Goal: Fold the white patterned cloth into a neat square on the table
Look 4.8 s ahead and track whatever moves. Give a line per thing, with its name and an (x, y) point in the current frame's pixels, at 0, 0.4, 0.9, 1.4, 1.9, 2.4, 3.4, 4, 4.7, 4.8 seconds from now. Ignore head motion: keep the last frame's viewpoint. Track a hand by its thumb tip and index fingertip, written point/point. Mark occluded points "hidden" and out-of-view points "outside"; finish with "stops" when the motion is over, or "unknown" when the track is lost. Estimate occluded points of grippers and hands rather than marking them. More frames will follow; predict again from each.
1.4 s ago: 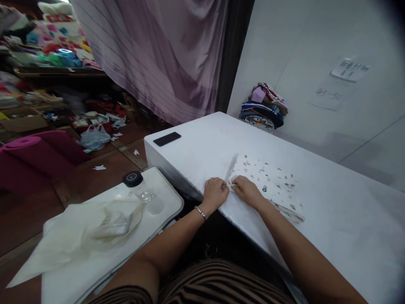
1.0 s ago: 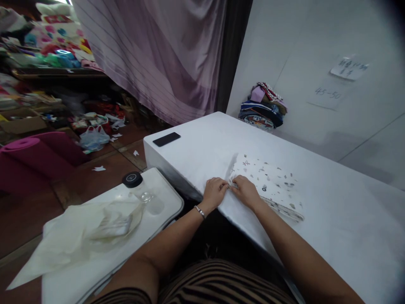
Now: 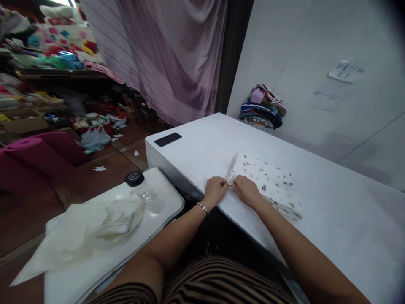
left hand: (227, 184)/(227, 187) (227, 181)/(228, 179) (228, 180)/(230, 179) (240, 186)/(244, 180) (241, 190)/(244, 181) (241, 190)/(245, 182) (254, 189)/(255, 179) (254, 175)/(249, 163) (250, 175)/(246, 164) (250, 175)/(246, 164)
right hand: (233, 184)/(234, 186) (231, 186)/(232, 186) (260, 196)/(255, 192) (274, 208)/(268, 197) (311, 218)/(306, 213) (301, 214)/(297, 210) (272, 203)/(269, 190) (265, 209)/(263, 192) (274, 183)/(280, 177) (274, 183)/(280, 177)

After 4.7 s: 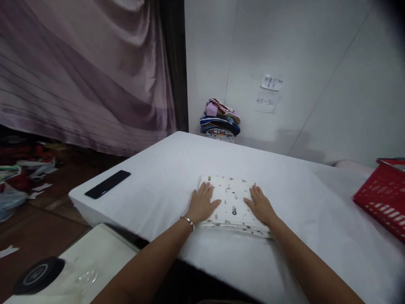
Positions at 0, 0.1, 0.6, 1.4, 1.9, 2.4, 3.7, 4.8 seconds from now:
white patterned cloth: (234, 201) (234, 201) (236, 201) (249, 204) (249, 209) (248, 206) (244, 202) (244, 201)
left hand: (219, 201)/(214, 187) (219, 201)/(214, 187) (220, 202)/(214, 188) (226, 212)/(225, 199) (213, 203)/(215, 195) (211, 201)/(211, 191) (210, 185)/(214, 181) (220, 199)/(215, 187)
right hand: (246, 200)/(250, 189) (246, 200)/(250, 189) (248, 199)/(251, 189) (278, 207)/(285, 197) (238, 231)/(235, 214) (229, 243)/(220, 227) (231, 239)/(218, 227) (230, 239)/(220, 219)

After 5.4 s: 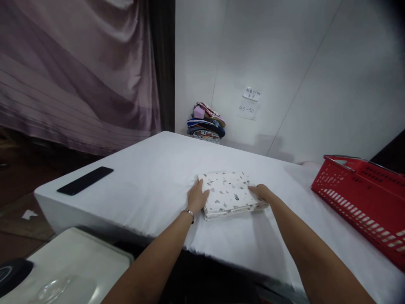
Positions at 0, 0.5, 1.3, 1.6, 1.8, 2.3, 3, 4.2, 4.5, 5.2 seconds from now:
left hand: (207, 191)/(202, 180) (214, 189)/(208, 180) (206, 189)/(209, 184) (203, 179)/(203, 175) (203, 177)/(202, 173) (203, 180)/(203, 171) (200, 179)/(202, 173) (204, 180)/(207, 181) (206, 181)/(209, 183) (209, 179)/(209, 184)

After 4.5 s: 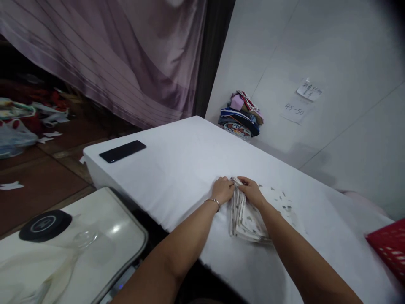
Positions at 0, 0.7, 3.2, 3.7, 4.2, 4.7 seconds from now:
left hand: (233, 185)/(234, 188) (236, 184)/(234, 188) (231, 182)/(230, 171) (233, 174)/(231, 173) (232, 181)/(232, 173) (231, 181)/(230, 172)
right hand: (238, 187)/(236, 179) (255, 187)/(251, 180) (266, 199)/(267, 191) (243, 226)/(239, 213) (240, 220)/(236, 217) (242, 223)/(235, 220)

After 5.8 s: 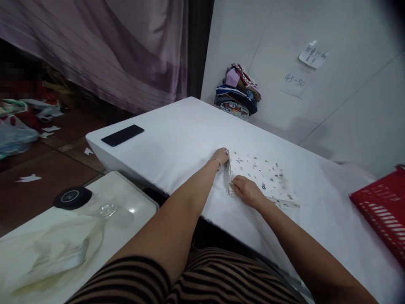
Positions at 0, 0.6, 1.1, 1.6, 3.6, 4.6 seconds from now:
right hand: (233, 186)/(231, 187) (234, 192)/(230, 189) (235, 189)/(230, 189) (234, 194)/(230, 190) (234, 193)/(232, 193) (237, 194)/(236, 194)

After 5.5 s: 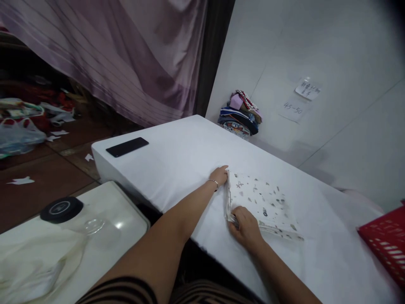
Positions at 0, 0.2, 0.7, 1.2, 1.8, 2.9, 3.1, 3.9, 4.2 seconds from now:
white patterned cloth: (260, 201) (259, 202) (259, 200) (261, 200) (261, 199) (257, 200) (257, 200) (255, 209) (255, 210)
left hand: (226, 175)/(229, 166) (226, 172)/(227, 169) (237, 173)/(228, 172) unknown
right hand: (233, 221)/(232, 218) (233, 221)/(231, 218) (232, 221)/(231, 217) (231, 220)/(231, 214) (233, 223)/(230, 213) (288, 217)/(291, 210) (283, 215)/(288, 211) (272, 209)/(277, 198) (269, 208)/(274, 199)

